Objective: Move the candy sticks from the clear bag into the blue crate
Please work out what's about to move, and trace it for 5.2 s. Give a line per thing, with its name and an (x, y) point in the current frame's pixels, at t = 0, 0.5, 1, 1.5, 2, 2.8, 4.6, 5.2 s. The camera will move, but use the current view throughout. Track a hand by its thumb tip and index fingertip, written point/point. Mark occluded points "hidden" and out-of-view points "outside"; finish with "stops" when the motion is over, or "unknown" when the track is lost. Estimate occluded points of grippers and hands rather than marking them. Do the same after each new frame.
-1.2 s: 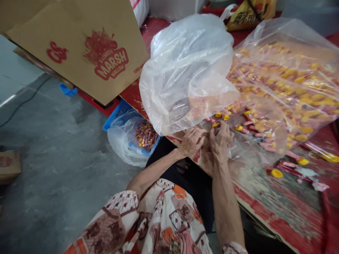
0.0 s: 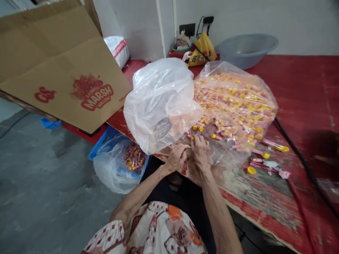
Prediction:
pink candy stick with yellow cap: (190, 136) (190, 136) (190, 136) (190, 136) (190, 136) (190, 136) (187, 142) (186, 145)
left hand: (184, 151)/(191, 148) (180, 151)/(186, 149) (161, 135)/(163, 129) (165, 140)/(165, 136) (148, 151)/(149, 151) (161, 131)/(161, 128) (187, 137)/(185, 139) (187, 142)/(185, 143)
right hand: (193, 140)/(190, 137) (192, 139)/(190, 136) (190, 139)/(188, 137) (192, 139)/(189, 141) (191, 140)/(189, 139) (190, 140)/(187, 140) (205, 137)/(203, 132) (200, 141)/(198, 134)

